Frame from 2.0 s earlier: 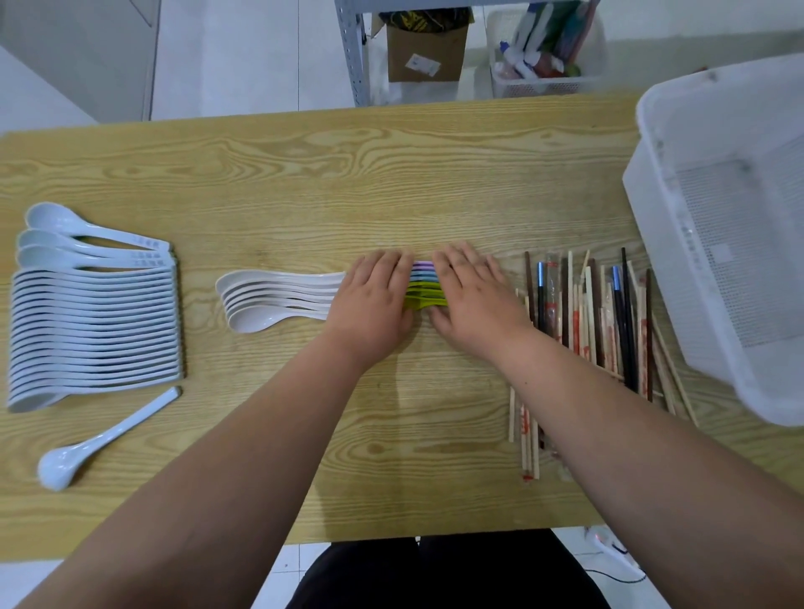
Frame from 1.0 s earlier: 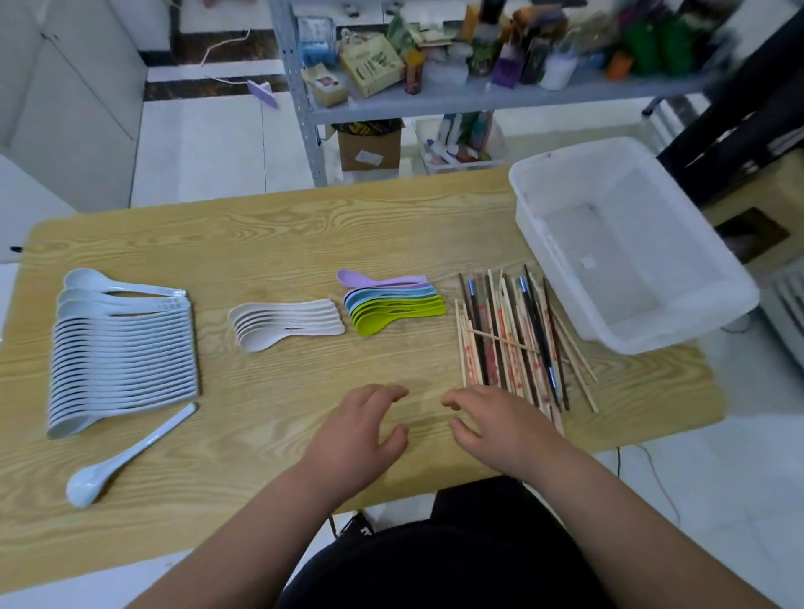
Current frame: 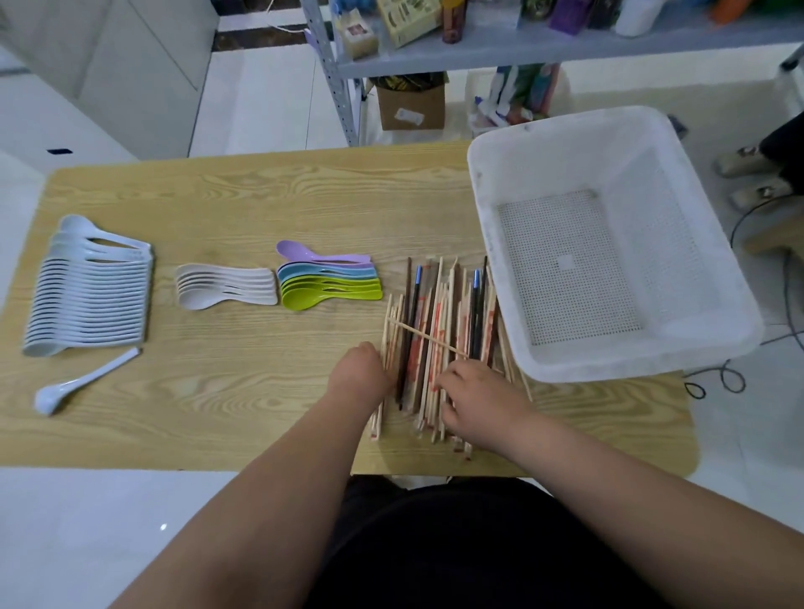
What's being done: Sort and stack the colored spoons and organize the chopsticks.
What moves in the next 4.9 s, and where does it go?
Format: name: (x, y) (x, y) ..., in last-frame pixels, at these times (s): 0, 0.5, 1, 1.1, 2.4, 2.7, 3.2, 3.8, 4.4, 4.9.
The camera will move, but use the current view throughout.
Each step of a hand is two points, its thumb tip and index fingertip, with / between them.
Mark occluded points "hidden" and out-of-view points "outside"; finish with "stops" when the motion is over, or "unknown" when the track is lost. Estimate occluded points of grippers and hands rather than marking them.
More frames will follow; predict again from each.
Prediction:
bundle of light wooden chopsticks: (384, 364) (377, 371) (360, 362) (360, 363) (314, 344) (326, 361) (347, 360) (372, 357) (362, 366) (351, 369)
left hand: (386, 371)/(370, 362) (377, 381)/(363, 365) (348, 369)/(347, 357) (348, 370)/(346, 357) (345, 339)/(335, 344) (361, 372)/(361, 360) (365, 365)/(358, 369) (386, 361)/(381, 365) (378, 373)/(373, 375) (367, 373)/(365, 375)
right hand: (442, 400)/(438, 383) (438, 395)/(439, 371) (445, 378)/(445, 359) (454, 364)/(450, 346) (367, 332)/(376, 331) (339, 351)/(343, 353) (456, 364)/(483, 340) (483, 364)/(502, 332) (476, 375)/(492, 372) (476, 378)/(491, 375)

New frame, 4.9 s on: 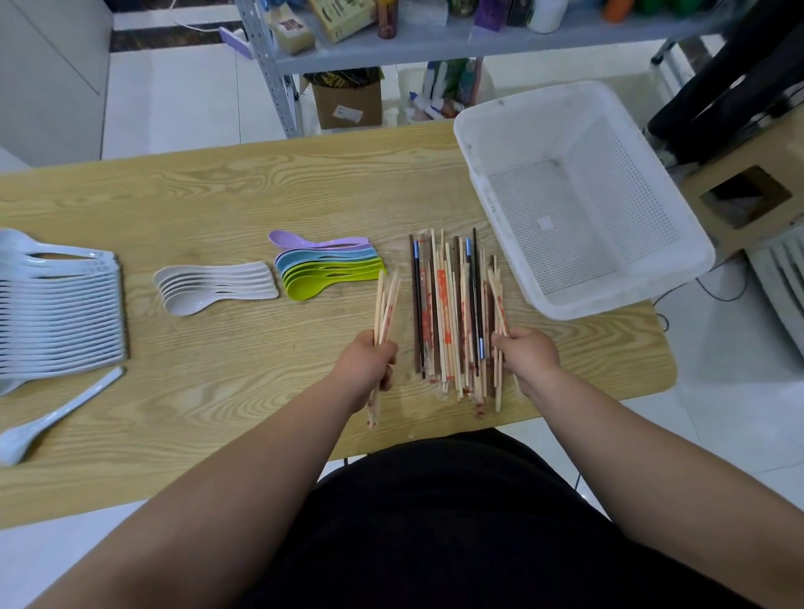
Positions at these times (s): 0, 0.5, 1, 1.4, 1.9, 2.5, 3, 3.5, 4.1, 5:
bundle of light wooden chopsticks: (379, 343) (396, 321) (369, 329) (375, 335) (379, 334) (379, 339) (388, 325) (387, 337) (399, 340) (380, 329)
left hand: (391, 346)/(389, 349) (418, 312)/(415, 321) (383, 321)/(382, 330) (392, 324)/(386, 333) (393, 328)/(390, 334) (393, 331)/(391, 336) (402, 317)/(398, 327) (402, 336)/(399, 340) (415, 334)/(407, 329) (402, 321)/(393, 321)
right hand: (493, 334)/(502, 331) (405, 335)/(401, 341) (463, 332)/(462, 330) (487, 332)/(488, 327) (493, 335)/(499, 324) (485, 333)/(491, 342) (415, 335)/(422, 336) (460, 325)/(467, 311) (438, 335)/(466, 309) (454, 327)/(452, 331)

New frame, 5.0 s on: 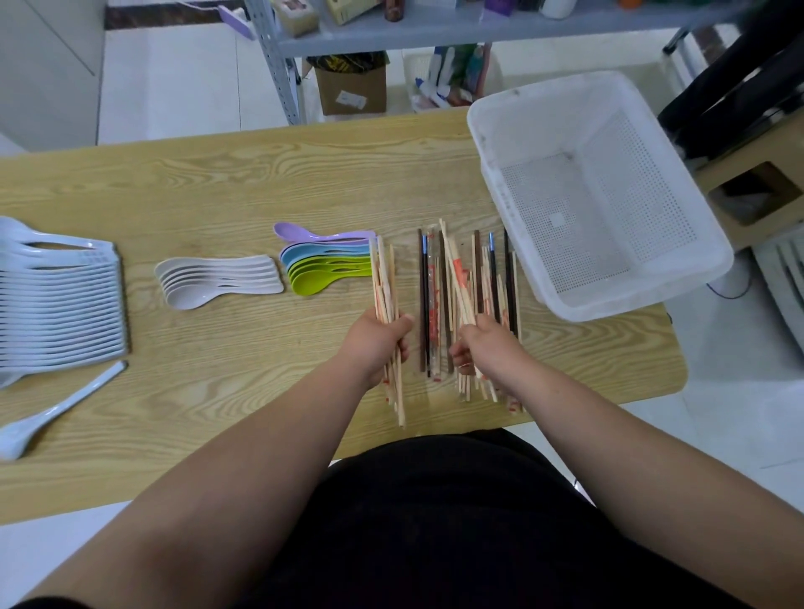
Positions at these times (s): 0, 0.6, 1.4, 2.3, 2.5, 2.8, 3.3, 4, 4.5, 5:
bundle of light wooden chopsticks: (388, 326) (378, 306) (381, 314) (391, 314) (405, 313) (415, 319) (408, 332) (407, 335) (400, 334) (386, 319)
left hand: (411, 319)/(401, 318) (402, 307)/(399, 308) (404, 318)/(401, 309) (409, 321)/(408, 319) (424, 318)/(424, 314) (431, 321)/(431, 316) (419, 333)/(415, 324) (419, 339)/(418, 328) (419, 330)/(414, 325) (407, 318)/(404, 316)
right hand: (465, 327)/(462, 330) (413, 319)/(403, 338) (402, 325)/(408, 321) (426, 321)/(413, 331) (428, 324)/(416, 334) (452, 324)/(450, 337) (497, 327)/(518, 316) (489, 321)/(502, 296) (490, 327)/(494, 321) (434, 313)/(435, 309)

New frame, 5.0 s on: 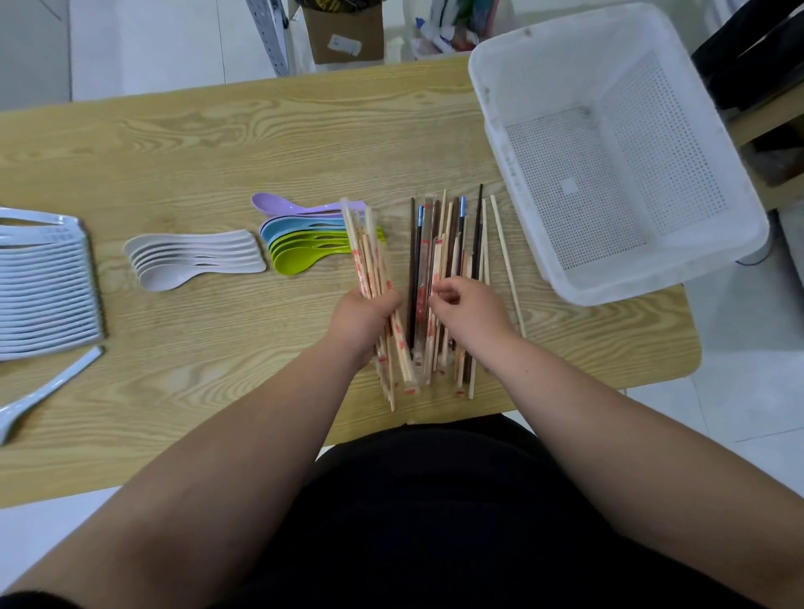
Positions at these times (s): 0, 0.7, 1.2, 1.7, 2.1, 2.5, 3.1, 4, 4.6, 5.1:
bundle of light wooden chopsticks: (377, 301) (389, 311) (385, 309) (367, 310) (370, 318) (373, 319) (370, 320) (353, 318) (305, 267) (320, 254)
left hand: (400, 300)/(396, 298) (404, 316)/(401, 305) (410, 296)/(403, 298) (388, 298)/(379, 299) (391, 313)/(380, 306) (390, 316)/(382, 306) (388, 316)/(377, 305) (375, 311)/(371, 302) (331, 254)/(321, 256) (366, 281)/(348, 268)
right hand: (429, 295)/(430, 289) (447, 301)/(466, 284) (433, 301)/(444, 289) (443, 308)/(450, 297) (450, 304)/(457, 291) (429, 273)/(451, 268) (458, 293)/(451, 285) (377, 321)/(396, 302) (400, 304)/(362, 337) (388, 290)/(346, 317)

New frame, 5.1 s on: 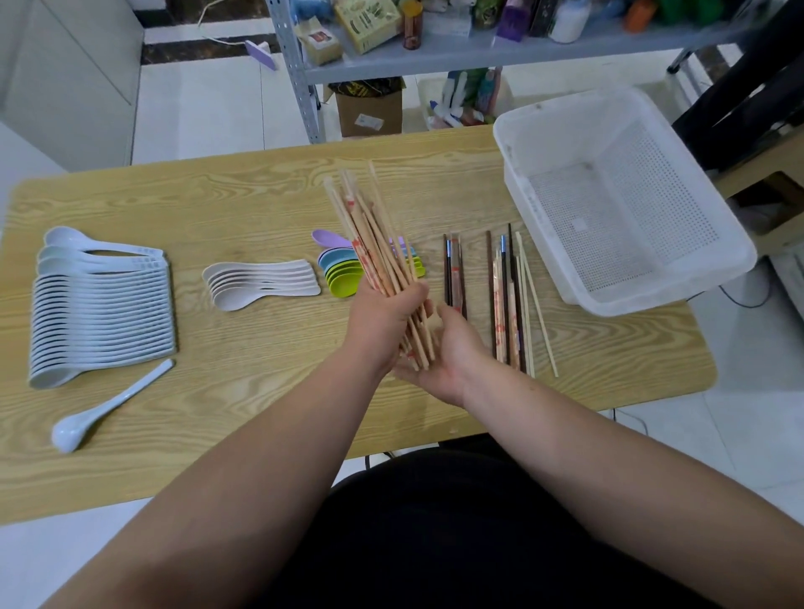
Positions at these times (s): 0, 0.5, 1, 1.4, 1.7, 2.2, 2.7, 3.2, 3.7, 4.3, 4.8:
bundle of light wooden chopsticks: (383, 270) (411, 302) (409, 313) (408, 316) (423, 304) (424, 302) (421, 309) (423, 302) (425, 313) (444, 311) (432, 316)
chopstick pair in red-printed wrapper: (456, 283) (456, 283) (456, 283) (456, 283) (456, 283) (487, 270) (476, 281) (463, 276) (453, 307) hidden hidden
left hand: (426, 288)/(408, 280) (430, 332)/(424, 321) (424, 335)/(421, 314) (425, 346)/(418, 334) (441, 325)/(426, 315) (445, 324)/(434, 313) (449, 328)/(430, 322) (452, 312)/(440, 312) (451, 328)/(433, 322) (475, 326)/(459, 316) (464, 324)/(445, 320)
right hand: (436, 303)/(399, 328) (392, 266)/(406, 221) (394, 291)/(399, 287) (462, 325)/(466, 309) (458, 335)/(463, 312) (469, 325)/(479, 315) (472, 333)/(479, 315) (464, 333)/(465, 338) (515, 340)/(524, 326) (472, 327)/(473, 324) (487, 325)/(497, 314)

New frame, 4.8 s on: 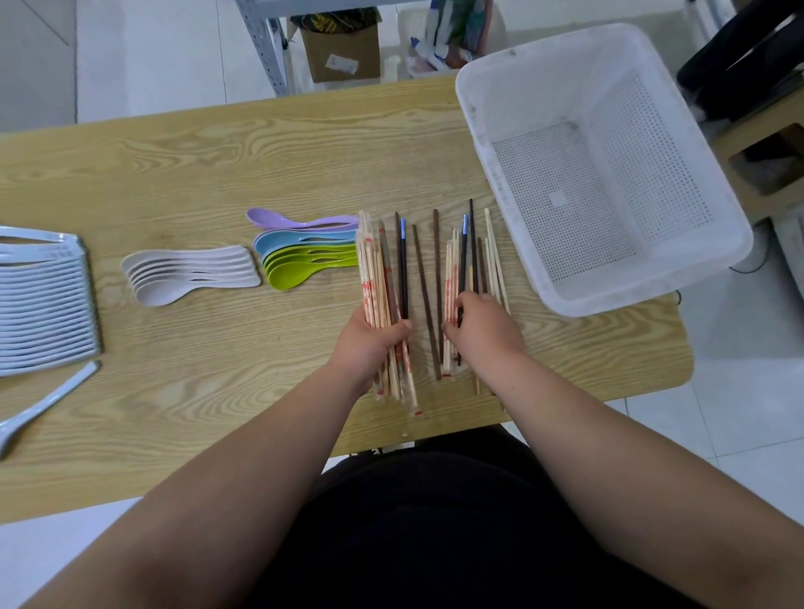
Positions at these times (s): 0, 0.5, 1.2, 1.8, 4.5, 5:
bundle of light wooden chopsticks: (382, 311) (376, 312) (387, 310) (391, 317) (324, 343) (350, 316)
black chopstick with blue tip: (462, 286) (462, 286) (462, 286) (450, 295) (400, 310) hidden
right hand: (446, 318)/(459, 305) (456, 325)/(464, 317) (419, 338)/(419, 332) (482, 359)/(479, 353) (300, 322)/(296, 318) (341, 287)/(351, 243)

